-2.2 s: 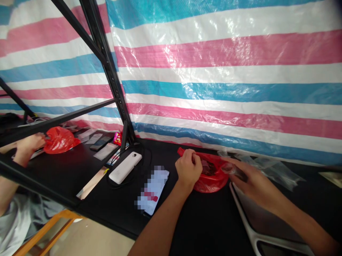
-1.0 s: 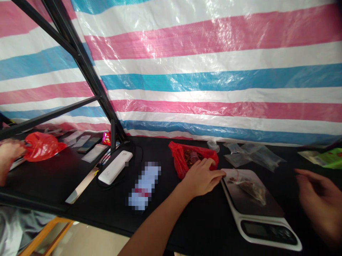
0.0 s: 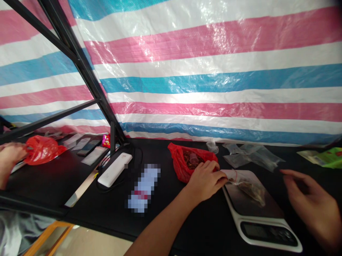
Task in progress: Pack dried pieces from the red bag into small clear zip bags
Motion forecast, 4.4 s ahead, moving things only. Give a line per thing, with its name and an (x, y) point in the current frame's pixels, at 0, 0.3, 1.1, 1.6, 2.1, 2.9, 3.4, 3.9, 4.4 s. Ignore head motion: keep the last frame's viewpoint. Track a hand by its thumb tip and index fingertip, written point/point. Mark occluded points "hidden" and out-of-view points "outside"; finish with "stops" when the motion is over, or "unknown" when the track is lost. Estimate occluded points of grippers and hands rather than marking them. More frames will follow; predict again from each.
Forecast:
small clear zip bag: (248, 188) (248, 188) (248, 188) (248, 188) (248, 188) (215, 162) (211, 162) (227, 164) (246, 184)
left hand: (230, 182)/(226, 178) (229, 181)/(227, 177) (231, 174)/(229, 170) (224, 170)/(226, 169) (206, 159)/(209, 163) (180, 149)/(185, 155) (184, 150)/(187, 156) stops
right hand: (285, 177)/(282, 172) (284, 177)/(281, 172) (282, 178)/(280, 173) (283, 179)/(279, 173) (254, 186)/(250, 171) (214, 164)/(207, 157) (211, 163)/(202, 154) (221, 167)/(217, 155) (256, 175)/(252, 160)

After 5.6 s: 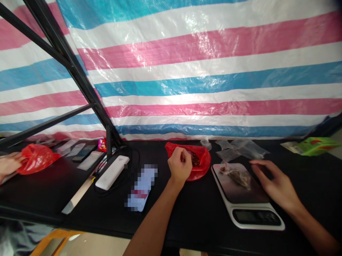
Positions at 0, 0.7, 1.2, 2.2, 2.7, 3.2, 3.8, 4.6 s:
small clear zip bag: (236, 176) (209, 160) (207, 158) (236, 176) (236, 176) (232, 169) (207, 161) (206, 166)
left hand: (184, 151)/(187, 157) (182, 150)/(186, 156) (184, 151)/(186, 156) (183, 151)/(185, 156) (183, 152)/(186, 157) (193, 157)/(194, 163) (204, 164)/(209, 152) (204, 159)/(206, 161)
right hand: (254, 166)/(251, 163) (210, 161)/(202, 157) (204, 159)/(199, 152) (262, 167)/(262, 155) (254, 170)/(250, 159) (222, 173)/(216, 157) (213, 157)/(209, 146) (213, 156)/(210, 151)

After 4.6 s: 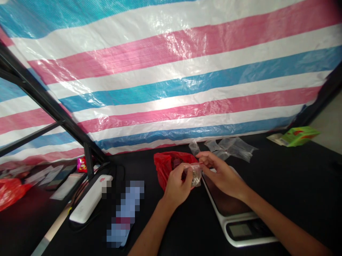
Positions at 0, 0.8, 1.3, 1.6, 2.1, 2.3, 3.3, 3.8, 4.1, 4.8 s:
small clear zip bag: (194, 175) (197, 176) (197, 176) (197, 176) (204, 161) (206, 161) stops
small clear zip bag: hidden hidden hidden hidden hidden hidden hidden hidden (232, 146) (199, 170)
left hand: (191, 169)/(195, 169) (193, 171)/(195, 171) (194, 171)/(195, 172) (196, 172)/(197, 176) (178, 170)/(185, 170) (175, 169)/(182, 172) (180, 168)/(187, 173) (181, 166)/(187, 168) (181, 166)/(188, 170) (190, 164)/(191, 155)
right hand: (200, 164)/(197, 158) (200, 167)/(197, 157) (199, 170)/(195, 159) (197, 172)/(195, 162) (210, 156)/(208, 154) (214, 157)/(211, 155) (233, 161)/(221, 161) (231, 145)/(221, 141) (227, 157)/(221, 158) (200, 175)/(193, 172)

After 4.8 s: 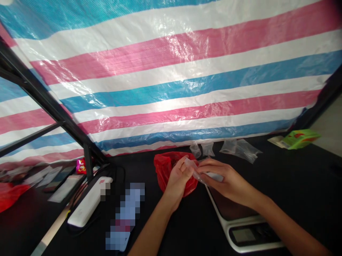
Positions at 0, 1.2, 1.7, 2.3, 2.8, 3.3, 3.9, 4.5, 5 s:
small clear zip bag: (200, 172) (161, 165) (162, 168) (164, 171) (173, 166) (174, 170) (162, 163) (158, 162) (161, 165)
small clear scoop cup: hidden (179, 170) (184, 175) (179, 175) (181, 158) (177, 166) (182, 165) (185, 160) (183, 165)
left hand: (192, 166)/(192, 157) (166, 163)/(165, 160) unknown
right hand: (201, 177)/(195, 175) (186, 172)/(176, 171) (188, 177)/(184, 180) (182, 182)/(175, 180) (185, 164)/(179, 159) (184, 165)/(171, 169) (184, 166)/(177, 163) (189, 161)/(183, 159) (189, 163)/(183, 163)

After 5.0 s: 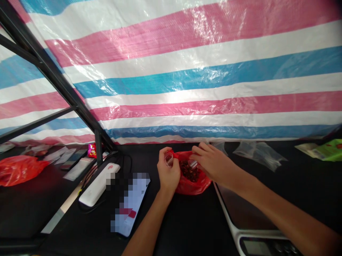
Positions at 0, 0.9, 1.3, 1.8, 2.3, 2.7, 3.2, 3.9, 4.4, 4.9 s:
small clear zip bag: (169, 159) (163, 158) (164, 156) (178, 161) (180, 164) (181, 166) (178, 161) (171, 160) (167, 159) (168, 161)
small clear scoop cup: (193, 162) (186, 171) (187, 159) (186, 155) (185, 162) (185, 164) (190, 154) (192, 166) (189, 170) (186, 174)
left hand: (175, 158)/(172, 150) (171, 157)/(166, 151) (168, 151)/(162, 146) (181, 158)/(179, 151) (187, 163)/(180, 146) (186, 164)/(185, 160) (181, 158)/(180, 162) (173, 161)/(173, 161) (171, 160)/(171, 160) (170, 160)/(171, 160)
right hand: (199, 161)/(192, 160) (187, 175)/(186, 173) (192, 162)/(187, 160) (193, 160)/(188, 157) (190, 163)/(179, 160) (191, 165)/(179, 164) (193, 156)/(185, 153) (196, 169)/(190, 166) (193, 175)/(191, 173) (191, 179)/(186, 176)

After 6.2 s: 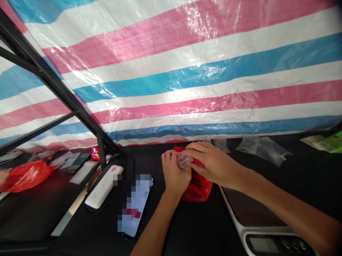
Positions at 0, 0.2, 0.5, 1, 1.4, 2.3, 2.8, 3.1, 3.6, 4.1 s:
small clear zip bag: (181, 163) (181, 162) (181, 162) (173, 158) (174, 158) (165, 159) (181, 163) (180, 163) (177, 162) (170, 158)
small clear scoop cup: (186, 161) (186, 160) (188, 158) (193, 168) (191, 169) (188, 161) (186, 159) (185, 157) (187, 152) (191, 173)
left hand: (184, 162)/(183, 159) (184, 161)/(183, 159) (184, 160)/(182, 159) (175, 160)/(175, 160) (178, 160)/(176, 160) (169, 154)/(167, 154) (185, 161)/(184, 158) (185, 160)/(182, 158) (181, 156)/(180, 158) (172, 153)/(172, 156)
right hand: (191, 162)/(179, 157) (192, 160)/(181, 157) (191, 160)/(184, 156) (197, 169)/(193, 167) (196, 171)/(190, 168) (192, 162)/(186, 161) (192, 159)/(180, 157) (189, 159)/(180, 153) (191, 155)/(184, 148) (196, 174)/(189, 172)

